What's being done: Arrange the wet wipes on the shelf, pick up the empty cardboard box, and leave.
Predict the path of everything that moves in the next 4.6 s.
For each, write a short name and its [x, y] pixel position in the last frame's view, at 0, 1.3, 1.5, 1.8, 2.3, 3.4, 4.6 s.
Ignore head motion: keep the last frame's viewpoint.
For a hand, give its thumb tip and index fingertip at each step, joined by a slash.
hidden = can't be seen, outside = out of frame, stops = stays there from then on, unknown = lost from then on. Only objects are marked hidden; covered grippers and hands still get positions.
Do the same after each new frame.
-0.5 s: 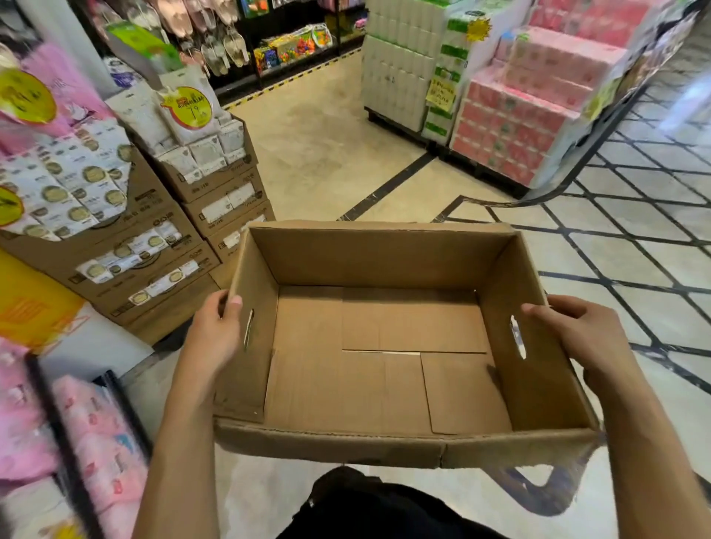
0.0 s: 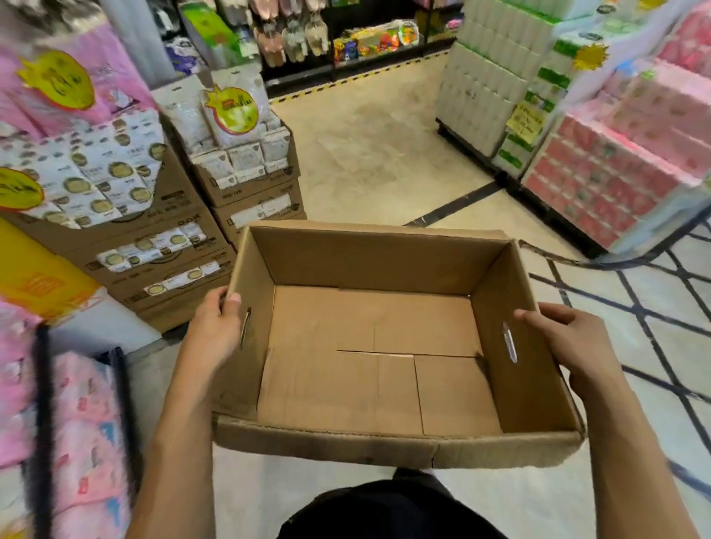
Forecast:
empty brown cardboard box: [384, 342] [104, 254] [53, 258] [18, 289] [2, 380] [155, 424] [160, 432]
left hand: [234, 289]/[229, 283] outside outside outside outside [158, 485]/[157, 500] [168, 489]/[165, 505]
right hand: [514, 310]/[525, 304] [116, 163]/[122, 166] [41, 172]/[46, 174] outside outside [145, 371]/[146, 369] [150, 384]/[139, 381]

